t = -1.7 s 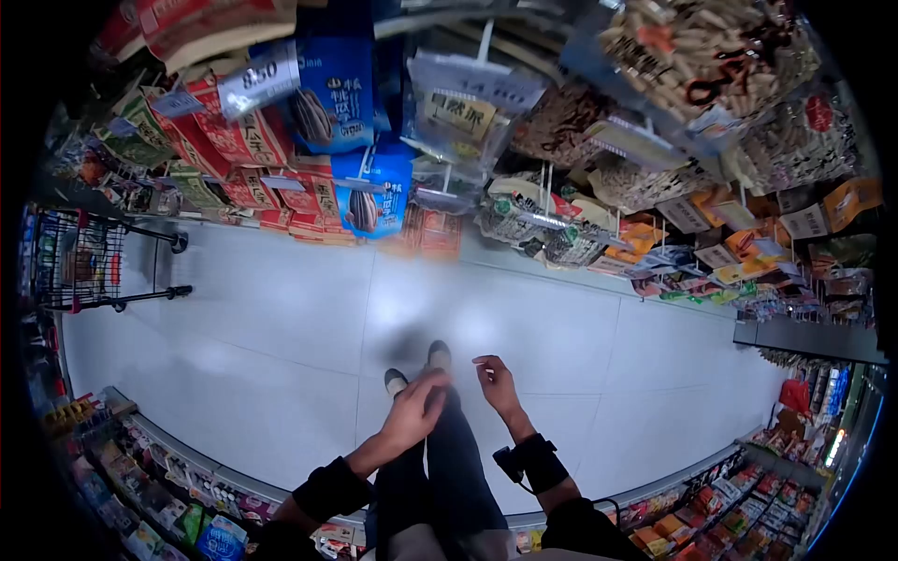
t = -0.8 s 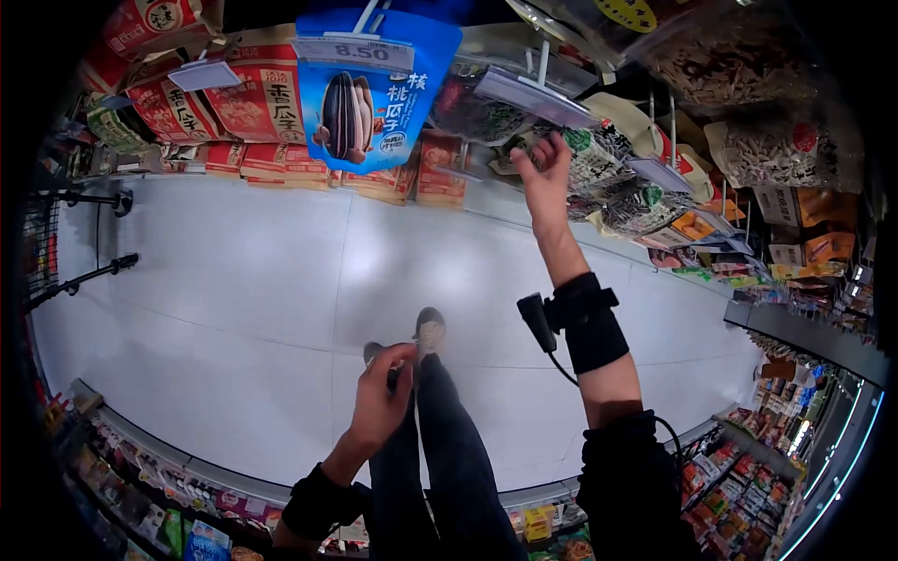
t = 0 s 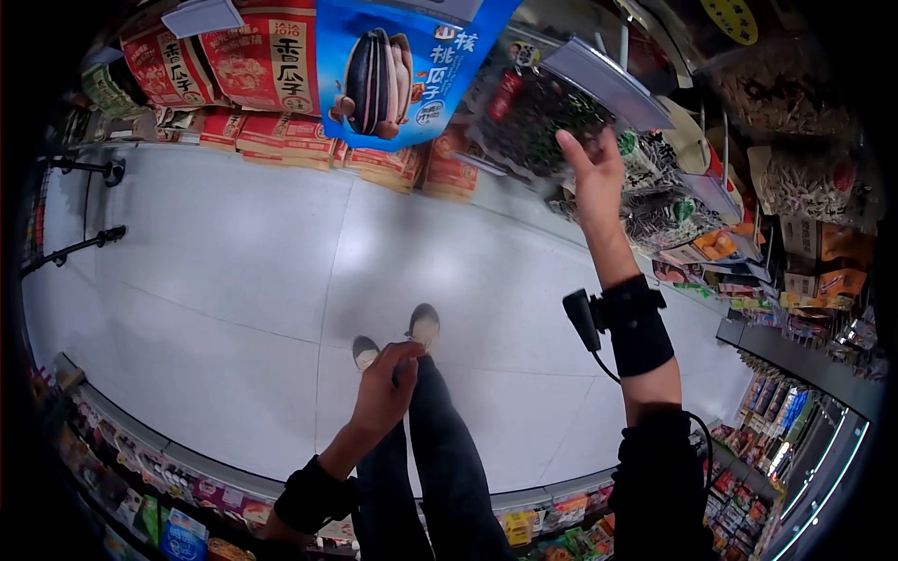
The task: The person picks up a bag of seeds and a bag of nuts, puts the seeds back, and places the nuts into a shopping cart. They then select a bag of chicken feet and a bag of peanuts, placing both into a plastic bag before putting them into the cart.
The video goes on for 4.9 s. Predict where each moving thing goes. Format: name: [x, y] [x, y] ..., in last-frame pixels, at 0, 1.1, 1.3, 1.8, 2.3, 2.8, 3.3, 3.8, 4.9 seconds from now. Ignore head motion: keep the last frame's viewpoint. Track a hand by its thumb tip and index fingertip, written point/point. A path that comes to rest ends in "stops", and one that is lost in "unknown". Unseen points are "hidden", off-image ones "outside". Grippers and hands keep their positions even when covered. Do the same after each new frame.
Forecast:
clear bag of dark watermelon seeds: [536, 119] [429, 291] [399, 278] [377, 288] [386, 289] [382, 302] [358, 347] outside hidden
bag of striped sunflower seeds with green label: hidden [520, 66] [520, 66] [515, 80] [519, 129] [516, 139] [535, 96] [535, 96] hidden
left hand: [409, 361]/[418, 349] [420, 362]/[414, 322] [397, 358]/[394, 324] [379, 358]/[370, 315] [385, 358]/[377, 318] [381, 367]/[373, 330] [362, 421]/[351, 381] outside unknown
right hand: [562, 130]/[575, 123] [541, 233]/[507, 220] [572, 113]/[577, 105] [558, 87]/[566, 80] [558, 128]/[568, 117] [560, 130]/[567, 125] [540, 173]/[547, 161] outside unknown

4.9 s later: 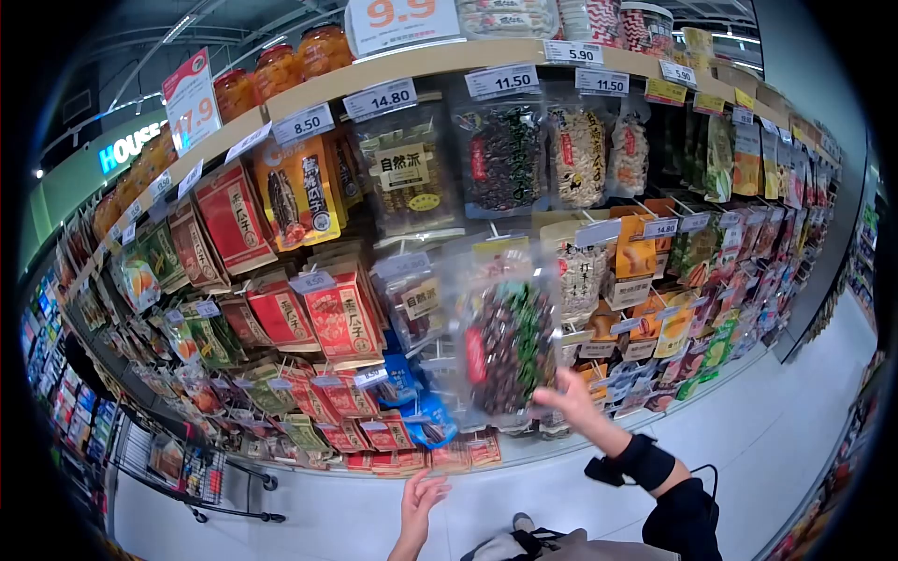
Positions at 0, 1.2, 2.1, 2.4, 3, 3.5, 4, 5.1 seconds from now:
clear bag of dark watermelon seeds: [505, 337] [515, 162] [506, 154] stops
left hand: [434, 491]/[426, 473] [470, 458]/[462, 443] [481, 465]/[473, 449] [476, 467]/[470, 454] [456, 474]/[450, 462] [436, 505]/[433, 496] [486, 520]/[488, 511] [638, 476]/[636, 466]
right hand: [536, 395]/[530, 371] [544, 202]/[539, 194] [534, 194]/[533, 188] [560, 211]/[568, 193] [525, 426]/[521, 409] [511, 483]/[506, 471] [551, 507]/[545, 501] [690, 471]/[684, 470]

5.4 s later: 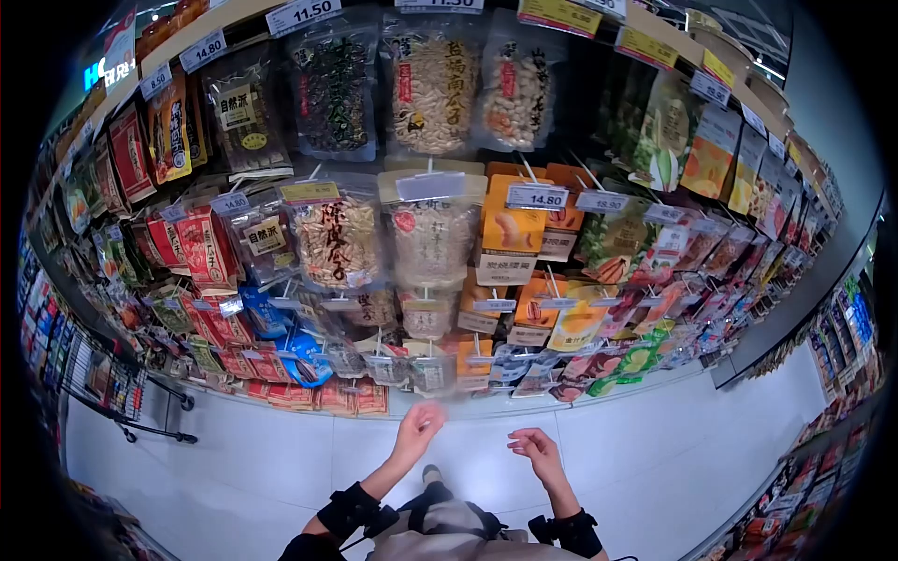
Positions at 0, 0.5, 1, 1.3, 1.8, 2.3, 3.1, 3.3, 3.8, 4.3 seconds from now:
clear bag of pale peanuts: [518, 90] [518, 90] [518, 90] [518, 90] [518, 90] [526, 89] [549, 99] [554, 156] [491, 360] [495, 407]
left hand: [441, 419]/[438, 404] [432, 369]/[426, 352] [413, 181]/[406, 142] [419, 134]/[390, 105] [478, 91]/[455, 55] [527, 80]/[510, 80] [553, 102]/[533, 98] [547, 165]/[534, 166] [484, 387]/[482, 367] [488, 447]/[478, 423]
right hand: [523, 439]/[516, 435] [494, 390]/[487, 386] [500, 370]/[492, 366] [513, 370]/[506, 368] [524, 370]/[517, 369] [536, 374]/[529, 373] [522, 384]/[515, 382] [516, 386]/[508, 384] [548, 387]/[522, 363] [527, 448]/[512, 411]

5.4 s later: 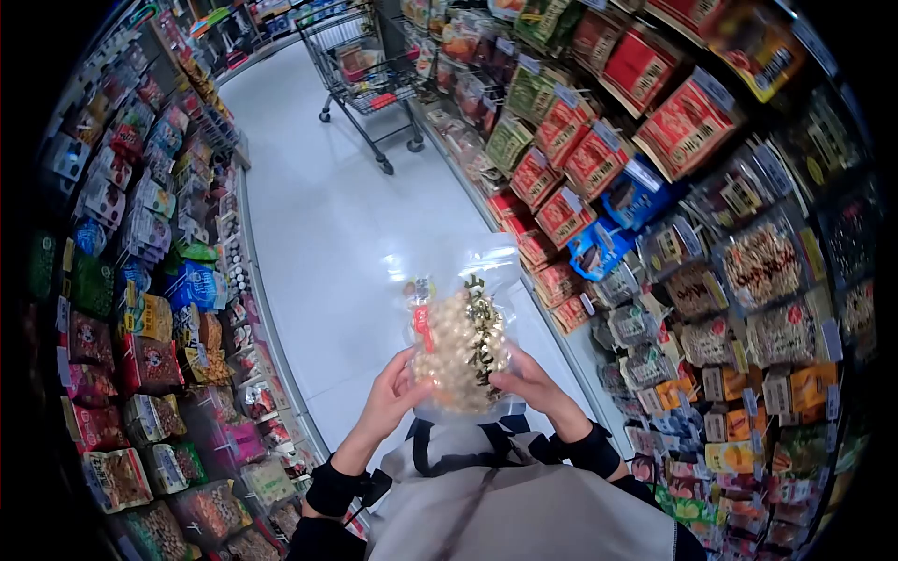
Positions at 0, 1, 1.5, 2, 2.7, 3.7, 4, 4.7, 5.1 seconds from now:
clear bag of pale peanuts: [457, 334] [378, 129] [338, 90] [335, 65] [352, 34] [370, 67] [369, 86] [343, 76] [343, 76]
left hand: [429, 386]/[422, 348] [369, 140]/[360, 133] [323, 92]/[320, 90] [303, 43]/[298, 35] [331, 9]/[332, 9] [359, 54]/[361, 53] [363, 69]/[365, 68] [343, 54]/[343, 54] [331, 51]/[327, 55]
right hand: [490, 379]/[481, 335] [399, 110]/[393, 109] [344, 66]/[347, 69] [343, 53]/[346, 52] [362, 23]/[364, 22] [368, 39]/[371, 39] [371, 42]/[374, 43] [377, 55]/[387, 55] [383, 69]/[390, 71]

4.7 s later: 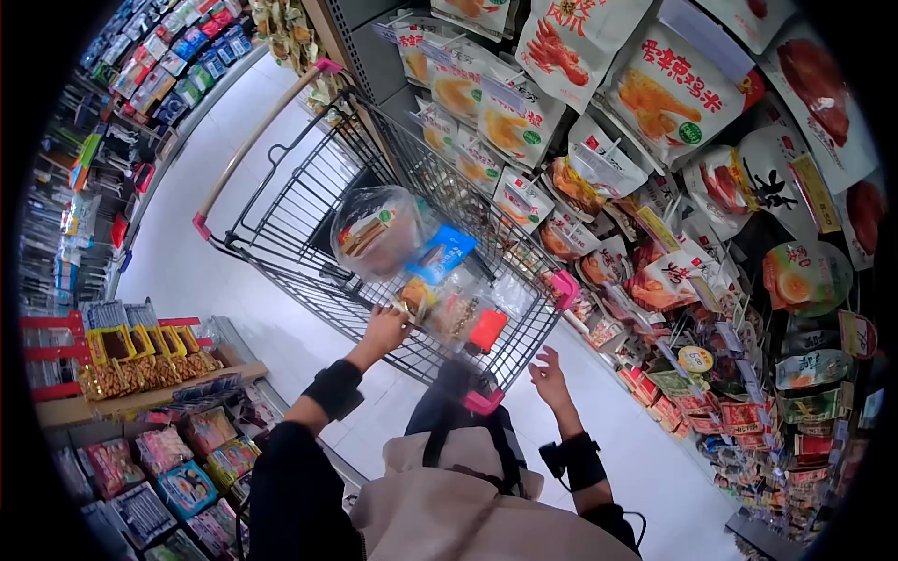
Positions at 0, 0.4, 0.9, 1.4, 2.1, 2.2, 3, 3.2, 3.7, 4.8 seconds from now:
wire shopping cart with pink corners: [393, 250] [398, 260] [382, 267] [341, 252] [319, 226] [317, 224] [312, 219] stops
left hand: [410, 329]/[405, 321] [393, 352]/[384, 355] [369, 361]/[363, 362] [328, 341]/[325, 339] [297, 309]/[295, 306] [296, 309]/[294, 306] [373, 327]/[375, 310] [452, 378]/[465, 361] [570, 447]/[583, 435] [570, 305]/[574, 284]
right hand: [530, 365]/[543, 349] [521, 347]/[535, 346] [493, 361]/[514, 355] [457, 343]/[488, 333] [413, 308]/[439, 305] [412, 307]/[438, 304] [532, 386]/[536, 373] [536, 408]/[535, 396] [607, 439]/[603, 429] [615, 381]/[614, 372]

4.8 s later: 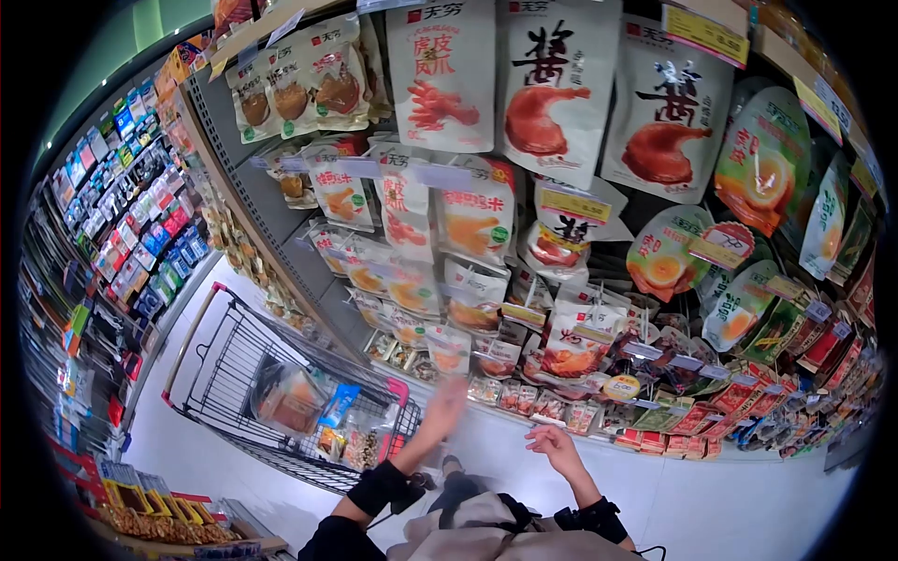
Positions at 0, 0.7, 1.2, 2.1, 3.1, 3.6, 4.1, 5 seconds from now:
white bag of chicken feet: [407, 210] [408, 211] [418, 214] [352, 261] [331, 423] [339, 416] stops
left hand: [461, 396]/[462, 381] [396, 250]/[413, 246] [408, 260]/[420, 254] [338, 321]/[353, 306] [342, 437]/[336, 434] [334, 441]/[337, 443] [382, 423]/[378, 422] [382, 405]/[382, 410]
right hand: [539, 438]/[533, 432] [479, 392]/[474, 385] [475, 383]/[470, 378] [448, 382]/[444, 383] [444, 387]/[440, 387] [435, 387]/[432, 388] [429, 404]/[428, 406] [430, 416]/[427, 417]

